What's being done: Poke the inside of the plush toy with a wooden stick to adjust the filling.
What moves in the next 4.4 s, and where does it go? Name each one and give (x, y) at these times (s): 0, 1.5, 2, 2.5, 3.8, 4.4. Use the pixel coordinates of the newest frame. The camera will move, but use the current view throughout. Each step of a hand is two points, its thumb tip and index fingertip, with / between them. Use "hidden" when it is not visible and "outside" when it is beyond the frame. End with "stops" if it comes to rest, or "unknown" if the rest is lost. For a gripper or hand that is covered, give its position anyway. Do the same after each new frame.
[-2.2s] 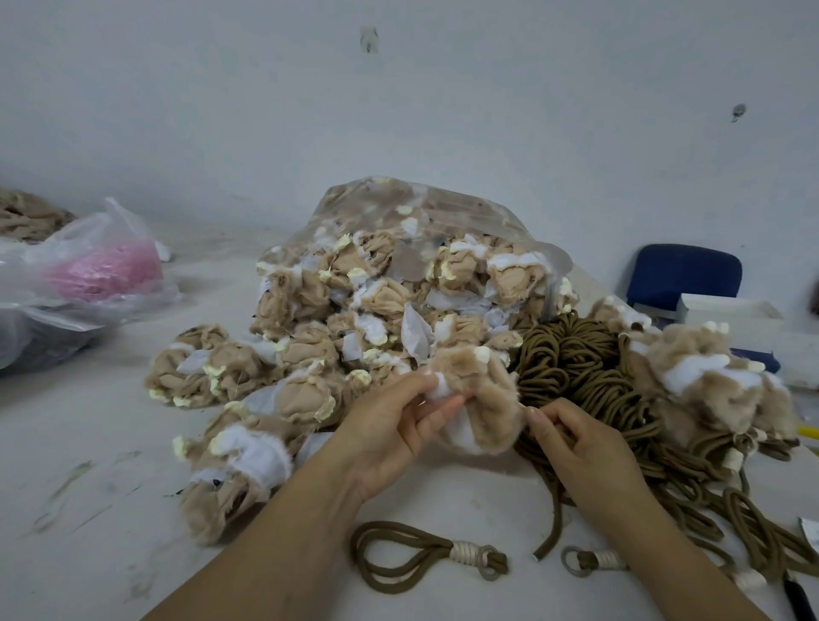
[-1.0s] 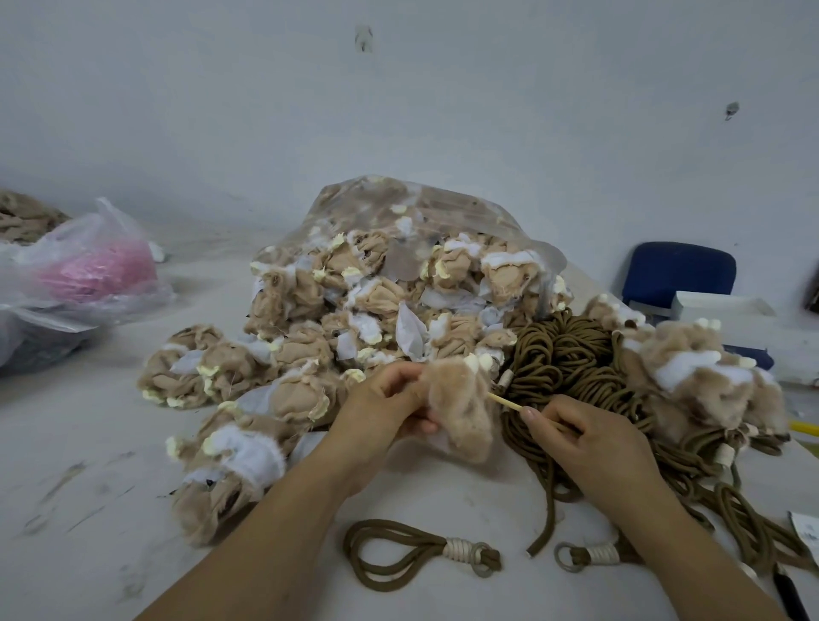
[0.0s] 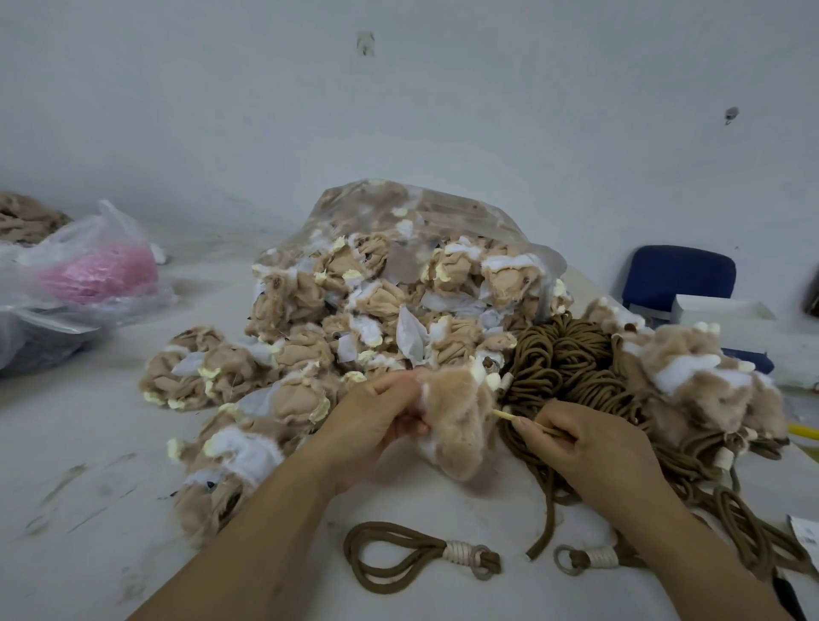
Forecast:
tan and white plush toy: (458, 419) (441, 367) (440, 378) (444, 400) (464, 410) (453, 424)
thin wooden stick: (504, 416) (475, 403) (481, 407) (485, 415) hidden (501, 410)
left hand: (425, 387)/(443, 392) (407, 345)/(424, 338) (416, 348)/(434, 343) (432, 355)/(448, 355) (435, 352)/(454, 371) (442, 366)/(463, 386)
right hand: (523, 428)/(551, 454) (492, 413)/(502, 452) (502, 420)/(517, 454) (508, 428)/(523, 458) (503, 424)/(511, 451) (524, 423)/(533, 448)

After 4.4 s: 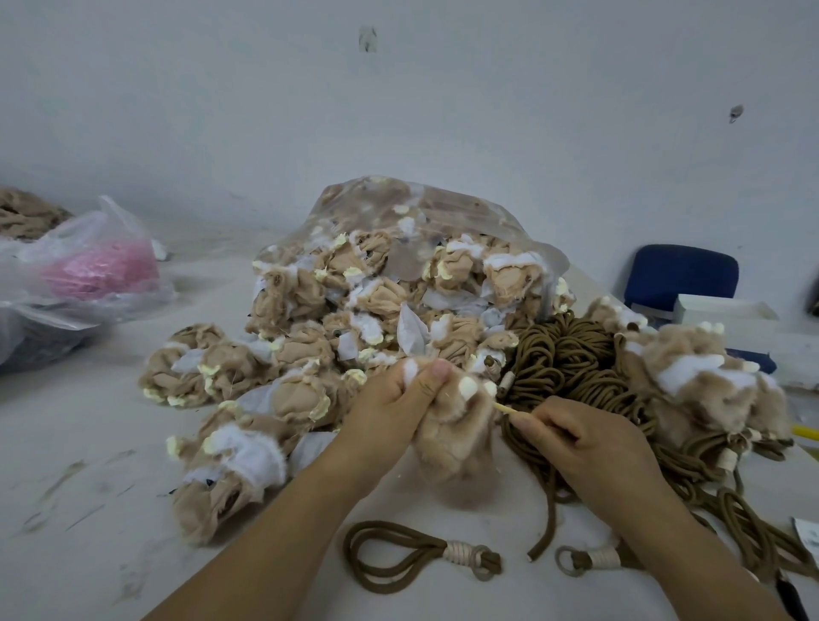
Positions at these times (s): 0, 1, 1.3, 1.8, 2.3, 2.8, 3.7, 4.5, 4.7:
tan and white plush toy: (454, 423) (450, 413) (459, 423) (452, 412) (463, 410) (454, 402) (467, 386) (472, 398) (472, 401)
left hand: (444, 364)/(464, 384) (423, 347)/(451, 376) (440, 342)/(459, 385) (414, 346)/(443, 378) (427, 347)/(444, 384) (405, 346)/(437, 345) (422, 352)/(449, 379) (429, 356)/(458, 359) (435, 357)/(466, 359)
right hand: (526, 422)/(535, 447) (509, 418)/(514, 441) (501, 407)/(503, 446) (501, 419)/(512, 447) (491, 415)/(502, 453) (482, 417)/(490, 459) (476, 415)/(483, 457) (518, 401)/(507, 416) (507, 414)/(502, 431)

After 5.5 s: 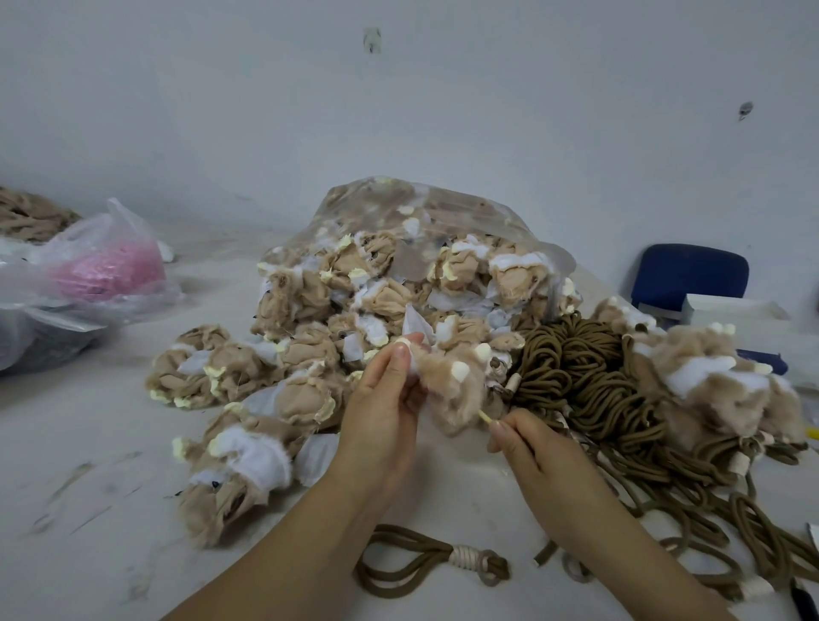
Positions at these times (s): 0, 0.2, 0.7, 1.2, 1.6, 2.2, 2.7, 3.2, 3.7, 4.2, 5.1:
tan and white plush toy: (450, 385) (459, 384) (465, 385) (471, 412) (459, 408) (466, 418) (461, 415) (451, 381) (463, 365) (463, 373) (467, 409)
thin wooden stick: (485, 417) (478, 422) (505, 410) (503, 411) (502, 412) hidden hidden (492, 417) (519, 401) (504, 401) hidden
left hand: (403, 348)/(424, 335) (415, 354)/(437, 347) (416, 355)/(441, 350) (442, 358)/(472, 369) (421, 349)/(457, 361) (435, 355)/(466, 372) (424, 354)/(460, 370) (398, 346)/(433, 360) (440, 372)/(475, 381) (398, 346)/(459, 369) (436, 353)/(429, 321)
right hand: (495, 423)/(495, 453) (483, 424)/(484, 459) (518, 421)/(512, 438) (513, 417)/(508, 438) (521, 422)/(517, 443) (498, 426)/(511, 456) (496, 426)/(505, 455) (511, 430)/(508, 450) (529, 404)/(533, 447) (526, 414)/(547, 453) (517, 416)/(531, 461)

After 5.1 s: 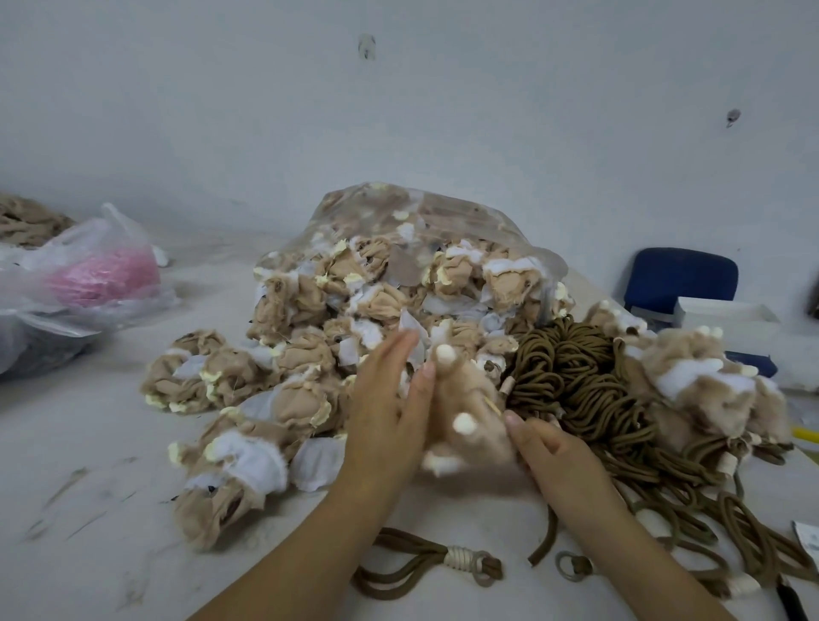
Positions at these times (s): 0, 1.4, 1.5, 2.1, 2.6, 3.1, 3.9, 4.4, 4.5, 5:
tan and white plush toy: (461, 412) (450, 419) (450, 414) (466, 405) (466, 398) (464, 407) (471, 422) (470, 427) (469, 432) (481, 419)
left hand: (430, 357)/(423, 326) (426, 375)/(442, 384) (423, 375)/(437, 389) (430, 361)/(442, 363) (443, 357)/(452, 362) (444, 363)/(457, 368) (448, 359)/(477, 367) (447, 371)/(474, 380) (451, 370)/(473, 397) (448, 362)/(469, 382)
right hand: (510, 419)/(524, 463) (519, 434)/(554, 465) (523, 432)/(556, 462) (511, 428)/(540, 462) (508, 422)/(527, 459) (520, 426)/(544, 458) (478, 443)/(464, 435) (525, 422)/(556, 458) (521, 419)/(559, 456) (491, 436)/(485, 448)

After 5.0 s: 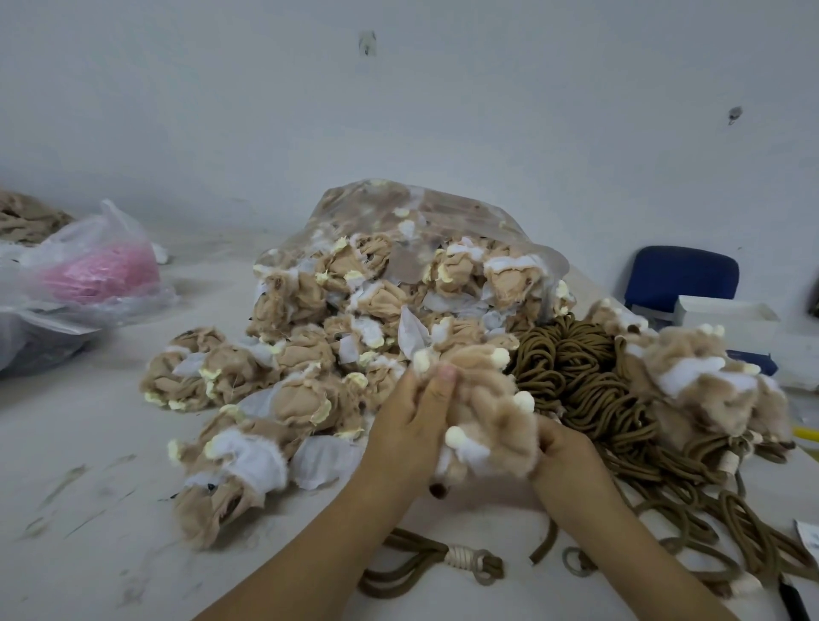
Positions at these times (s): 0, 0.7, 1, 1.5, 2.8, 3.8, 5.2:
tan and white plush toy: (482, 417) (487, 431) (482, 423) (471, 431) (468, 415) (474, 416) (478, 413)
left hand: (449, 360)/(471, 380) (445, 363)/(473, 399) (444, 364)/(476, 384) (444, 357)/(474, 378) (418, 354)/(453, 354) (431, 360)/(457, 388) (438, 359)/(449, 397)
right hand: (493, 434)/(486, 446) (516, 431)/(514, 453) (508, 435)/(484, 444) (520, 413)/(555, 455) (529, 413)/(537, 445) (500, 451)/(471, 448) (507, 441)/(497, 459)

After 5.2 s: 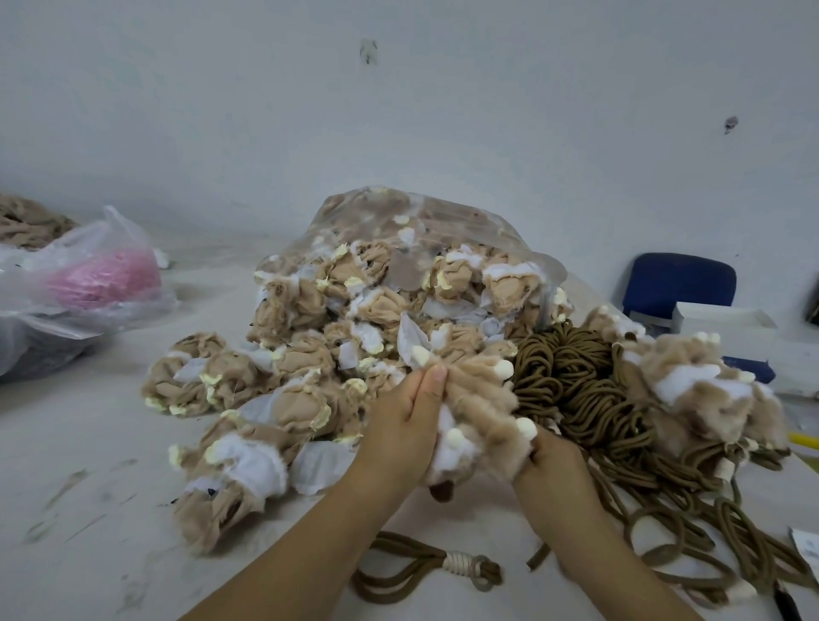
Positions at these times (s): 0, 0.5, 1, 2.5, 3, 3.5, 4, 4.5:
tan and white plush toy: (476, 420) (450, 404) (476, 471) (451, 433) (489, 442) (487, 455) (485, 466) (464, 450)
thin wooden stick: hidden (514, 410) (525, 390) (503, 396) (529, 371) (512, 385) (541, 370) (484, 391)
left hand: (437, 366)/(448, 404) (427, 369)/(426, 372) (460, 395)/(464, 420) (444, 403)/(452, 401) (488, 435)/(483, 414) (486, 442)/(473, 424) (470, 418)/(487, 422) (449, 402)/(461, 410)
right hand: (505, 448)/(495, 466) (527, 419)/(559, 461) (501, 413)/(501, 420) (496, 432)/(493, 439) (499, 419)/(504, 400) (490, 426)/(497, 424) (517, 405)/(501, 413) (478, 437)/(496, 447)

